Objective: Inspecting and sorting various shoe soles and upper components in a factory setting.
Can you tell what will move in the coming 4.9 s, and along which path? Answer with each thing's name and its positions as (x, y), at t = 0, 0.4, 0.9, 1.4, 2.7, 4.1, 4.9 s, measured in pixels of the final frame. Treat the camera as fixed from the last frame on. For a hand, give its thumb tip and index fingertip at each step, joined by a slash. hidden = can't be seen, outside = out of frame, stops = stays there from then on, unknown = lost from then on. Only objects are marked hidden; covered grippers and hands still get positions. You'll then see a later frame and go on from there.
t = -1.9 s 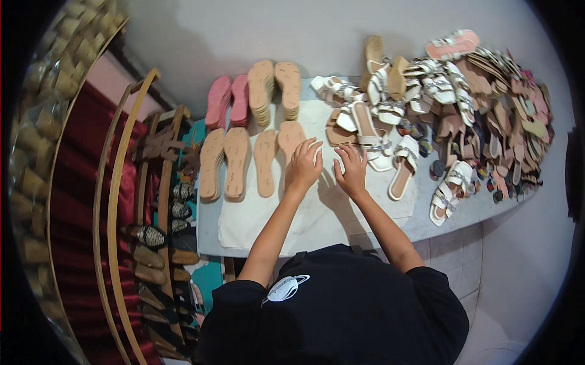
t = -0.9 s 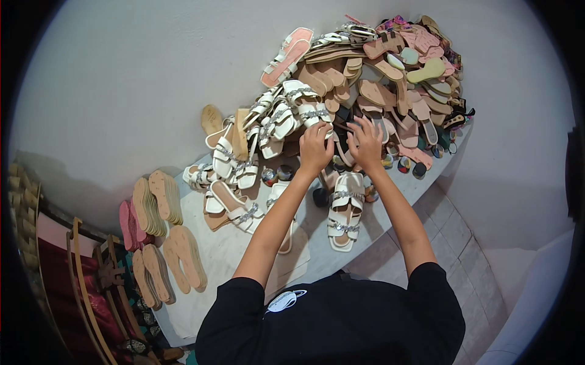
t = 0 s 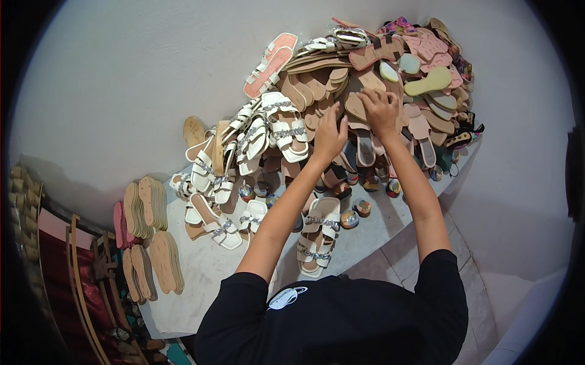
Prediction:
tan printed shoe sole: (373, 86) (370, 88) (359, 103) (324, 179) (191, 246) (160, 261) (160, 260)
left hand: (345, 119)/(338, 105) (343, 119)/(334, 104) (318, 110)/(315, 103) (308, 165)/(311, 157) (171, 242)/(173, 235) (167, 277)/(163, 272) (169, 280)/(166, 275)
right hand: (366, 106)/(359, 95) (372, 97)/(363, 89) (360, 121)/(350, 108) (318, 247)/(310, 225) (222, 309)/(206, 300) (172, 293)/(166, 273) (178, 290)/(168, 273)

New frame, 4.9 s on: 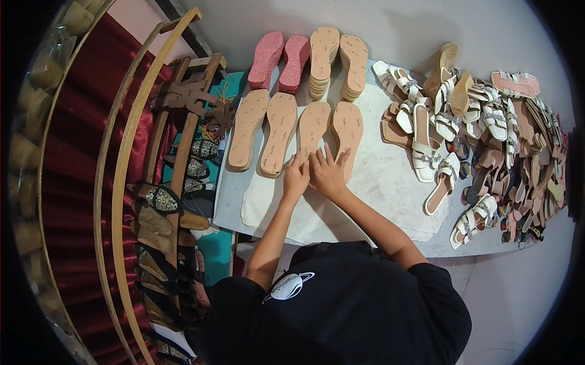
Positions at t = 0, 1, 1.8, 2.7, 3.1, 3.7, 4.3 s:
left hand: (307, 163)/(299, 153) (317, 176)/(302, 156) (328, 177)/(320, 160) (485, 196)/(493, 184) (521, 190)/(529, 179) (522, 177)/(534, 171) (523, 168)/(532, 174)

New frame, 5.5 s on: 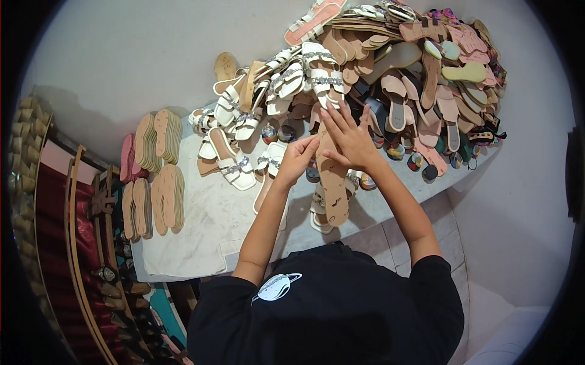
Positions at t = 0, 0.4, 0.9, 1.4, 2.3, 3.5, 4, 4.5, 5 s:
tan shoe sole with dark heel mark: (331, 166) (295, 163) (228, 182) (179, 206) (144, 202) (157, 201) stops
left hand: (317, 140)/(324, 137) (275, 144)/(284, 143) (210, 166)/(218, 164) (162, 192)/(169, 187) (165, 224)/(141, 218) (179, 223)/(159, 219) (179, 223)/(160, 218) (174, 226)/(159, 219) (225, 199)/(220, 186)
right hand: (322, 153)/(326, 112) (303, 242)/(291, 220) (246, 247)/(232, 226) (206, 225)/(187, 222) (159, 192)/(150, 191) (184, 222)/(172, 214) (186, 223)/(173, 215) (188, 222)/(176, 213) (238, 202)/(229, 189)

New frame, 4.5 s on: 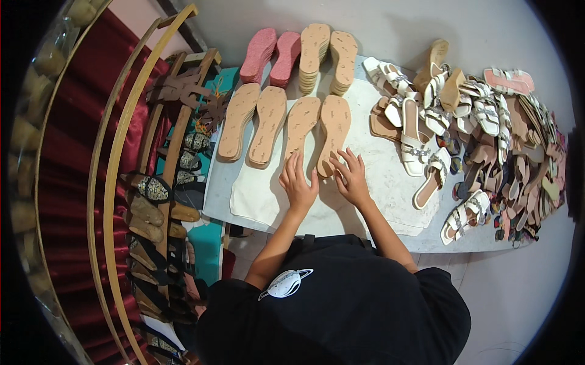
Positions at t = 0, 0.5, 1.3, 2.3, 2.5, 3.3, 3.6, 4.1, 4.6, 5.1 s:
tan printed shoe sole: hidden hidden (531, 132) (531, 132) (531, 133) (537, 135) (523, 147) (503, 172) (475, 180) (433, 152)
left hand: (314, 172)/(300, 154) (412, 181)/(417, 168) (504, 187)/(511, 179) (524, 129)/(531, 121) (527, 138)/(533, 134) (527, 132)/(532, 133) (511, 163)/(520, 159) (508, 157)/(507, 151) (480, 158)/(477, 150) (426, 135)/(423, 125)
right hand: (337, 176)/(331, 160) (413, 188)/(417, 174) (501, 197)/(507, 189) (534, 143)/(534, 137) (532, 144)/(533, 137) (538, 146)/(540, 132) (530, 152)/(532, 142) (516, 169)/(518, 161) (482, 166)/(494, 142) (408, 241)/(404, 218)

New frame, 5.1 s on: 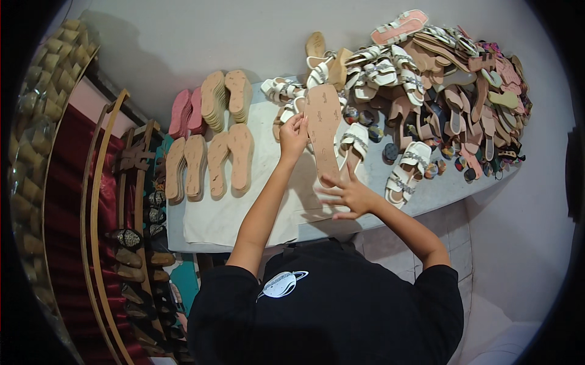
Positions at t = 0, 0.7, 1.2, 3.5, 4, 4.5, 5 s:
tan printed shoe sole: (324, 130) (250, 157) (219, 163) stops
left hand: (306, 119)/(305, 113) (230, 150)/(231, 145) (205, 161)/(208, 161) (228, 181)/(230, 168) (330, 154)/(333, 142) (408, 131)/(410, 121) (447, 100)/(446, 94)
right hand: (333, 219)/(319, 199) (265, 218)/(254, 195) (227, 212)/(221, 181) (246, 193)/(253, 161) (343, 168)/(349, 151) unknown

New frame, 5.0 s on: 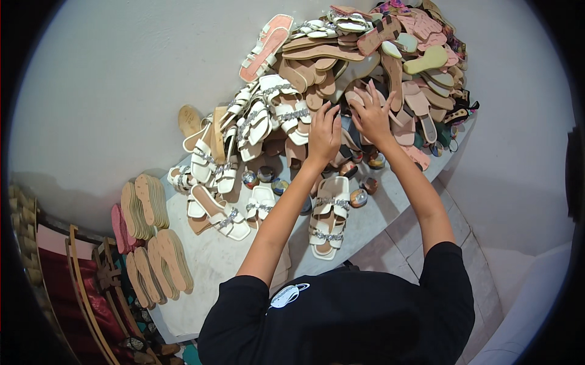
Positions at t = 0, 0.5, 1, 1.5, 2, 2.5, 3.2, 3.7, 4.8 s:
tan printed shoe sole: (324, 53) (321, 53) (308, 120) (308, 174) (249, 194) (229, 217) (198, 258) (183, 254) (187, 247)
left hand: (338, 119)/(337, 109) (341, 103)/(332, 92) (296, 114)/(309, 114) (292, 170)/(306, 167) (228, 200)/(241, 189) (203, 229)/(215, 220) (175, 268)/(173, 260) (166, 270)/(166, 260) (171, 258)/(171, 251)
right hand: (355, 112)/(351, 102) (361, 60)/(358, 56) (329, 170)/(329, 164) (293, 153)/(288, 115) (268, 270)/(248, 242) (235, 270)/(218, 241) (204, 277)/(191, 258) (187, 281)/(178, 259) unknown

